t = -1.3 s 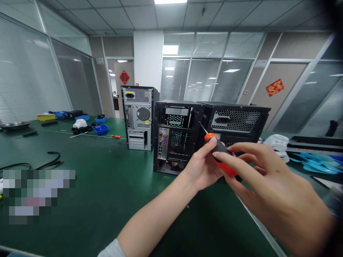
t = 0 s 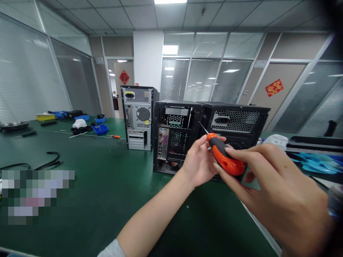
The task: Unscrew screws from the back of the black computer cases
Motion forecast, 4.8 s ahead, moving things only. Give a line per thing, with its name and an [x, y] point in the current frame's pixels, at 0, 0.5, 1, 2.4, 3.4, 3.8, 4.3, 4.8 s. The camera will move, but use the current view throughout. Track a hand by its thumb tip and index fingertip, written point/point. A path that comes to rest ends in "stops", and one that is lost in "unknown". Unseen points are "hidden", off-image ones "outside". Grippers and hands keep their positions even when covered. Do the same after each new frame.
left hand: [208, 136]/[225, 139] [210, 147]/[226, 132] [214, 150]/[228, 134] [218, 146]/[228, 136] [213, 139]/[225, 138] [210, 137]/[223, 138] [211, 137]/[224, 141] [210, 139]/[224, 143]
right hand: [224, 163]/[227, 153] [224, 162]/[233, 156] [221, 162]/[239, 167] [219, 167]/[249, 176] [223, 173]/[235, 157] [228, 172]/[226, 155] [244, 177]/[215, 158] [241, 177]/[216, 155]

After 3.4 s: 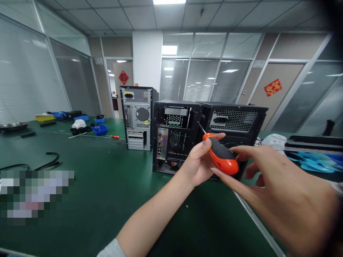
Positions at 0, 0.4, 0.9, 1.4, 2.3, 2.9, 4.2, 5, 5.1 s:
left hand: [210, 137]/[223, 135] [208, 135]/[221, 136] [209, 135]/[221, 138] [208, 136]/[222, 140] [201, 132]/[223, 141] [207, 136]/[225, 140] [215, 150]/[229, 143] [217, 154]/[230, 141] [217, 153]/[230, 140]
right hand: [220, 170]/[232, 154] [225, 168]/[223, 152] [240, 173]/[213, 155] [238, 173]/[213, 152] [230, 166]/[219, 152] [229, 161]/[228, 151] [221, 161]/[235, 160] [215, 158]/[234, 163] [215, 158]/[234, 162]

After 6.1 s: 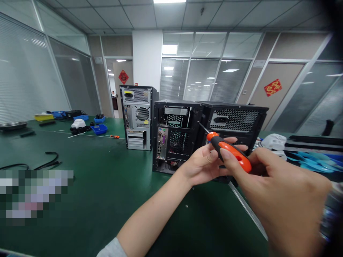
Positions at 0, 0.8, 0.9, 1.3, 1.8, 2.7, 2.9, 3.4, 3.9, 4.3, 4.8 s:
left hand: [216, 152]/[235, 140] [218, 149]/[233, 143] [218, 149]/[232, 143] [213, 142]/[229, 143] [210, 137]/[227, 144] [209, 133]/[229, 145] [208, 131]/[226, 145] [206, 131]/[224, 146] [206, 135]/[226, 144] [205, 135]/[229, 141] [211, 142]/[233, 139]
right hand: [226, 156]/[250, 176] [225, 151]/[249, 179] [225, 152]/[249, 180] [234, 161]/[246, 166] [235, 167]/[227, 151] [237, 164]/[223, 150] [234, 165]/[224, 149] [229, 162]/[231, 147] [223, 161]/[242, 157] [221, 160]/[245, 162] [225, 159]/[252, 168]

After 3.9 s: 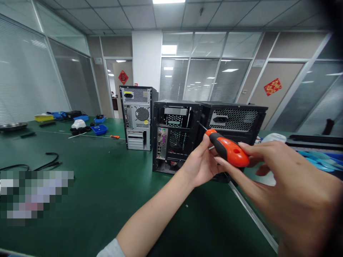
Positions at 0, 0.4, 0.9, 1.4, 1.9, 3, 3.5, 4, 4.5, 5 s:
left hand: [205, 134]/[225, 142] [205, 134]/[228, 140] [211, 141]/[232, 138] [215, 144]/[234, 137] [220, 146]/[234, 138] [212, 139]/[221, 144] [215, 137]/[223, 145] [216, 134]/[225, 144] [214, 132]/[224, 144] [210, 132]/[221, 142]
right hand: [222, 159]/[241, 156] [221, 159]/[244, 161] [225, 158]/[251, 166] [221, 155]/[250, 172] [230, 151]/[254, 176] unknown

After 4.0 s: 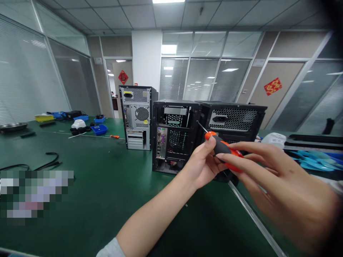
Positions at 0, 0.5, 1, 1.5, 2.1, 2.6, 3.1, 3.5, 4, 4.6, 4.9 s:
left hand: [214, 134]/[222, 144] [212, 132]/[221, 144] [208, 132]/[219, 142] [206, 132]/[220, 141] [204, 134]/[226, 138] [208, 142]/[225, 139] [215, 145]/[228, 139] [218, 144]/[229, 138] [217, 141]/[228, 138] [215, 139]/[223, 141] [216, 138]/[223, 146]
right hand: [248, 172]/[219, 157] [235, 167]/[222, 156] [226, 162]/[222, 153] [223, 163]/[230, 154] [221, 160]/[239, 162] [223, 159]/[244, 161] unknown

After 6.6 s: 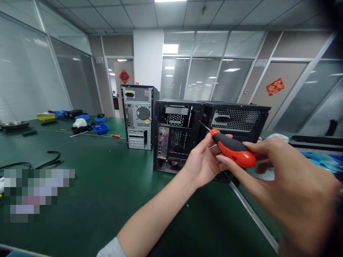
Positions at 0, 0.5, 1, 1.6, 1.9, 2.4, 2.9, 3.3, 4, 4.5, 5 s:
orange and black screwdriver: [228, 146] [230, 147] [232, 147] [233, 146] [233, 147] [236, 148] [233, 151] [231, 149] [225, 149] [222, 149] [219, 149]
left hand: [209, 134]/[230, 137] [211, 137]/[229, 136] [215, 141]/[232, 137] [218, 140]/[237, 136] [220, 143]/[237, 136] [224, 145]/[237, 138] [221, 145]/[231, 139] [218, 142]/[228, 141] [215, 139]/[223, 144] [213, 137]/[222, 145] [210, 133]/[219, 144]
right hand: [225, 157]/[242, 154] [226, 157]/[248, 155] [227, 154]/[256, 162] [233, 147]/[259, 170] [241, 146]/[264, 174] [246, 148]/[255, 172] [231, 167]/[255, 151] [237, 166]/[235, 143] [230, 164]/[236, 157] [223, 163]/[237, 160] [216, 162]/[240, 171]

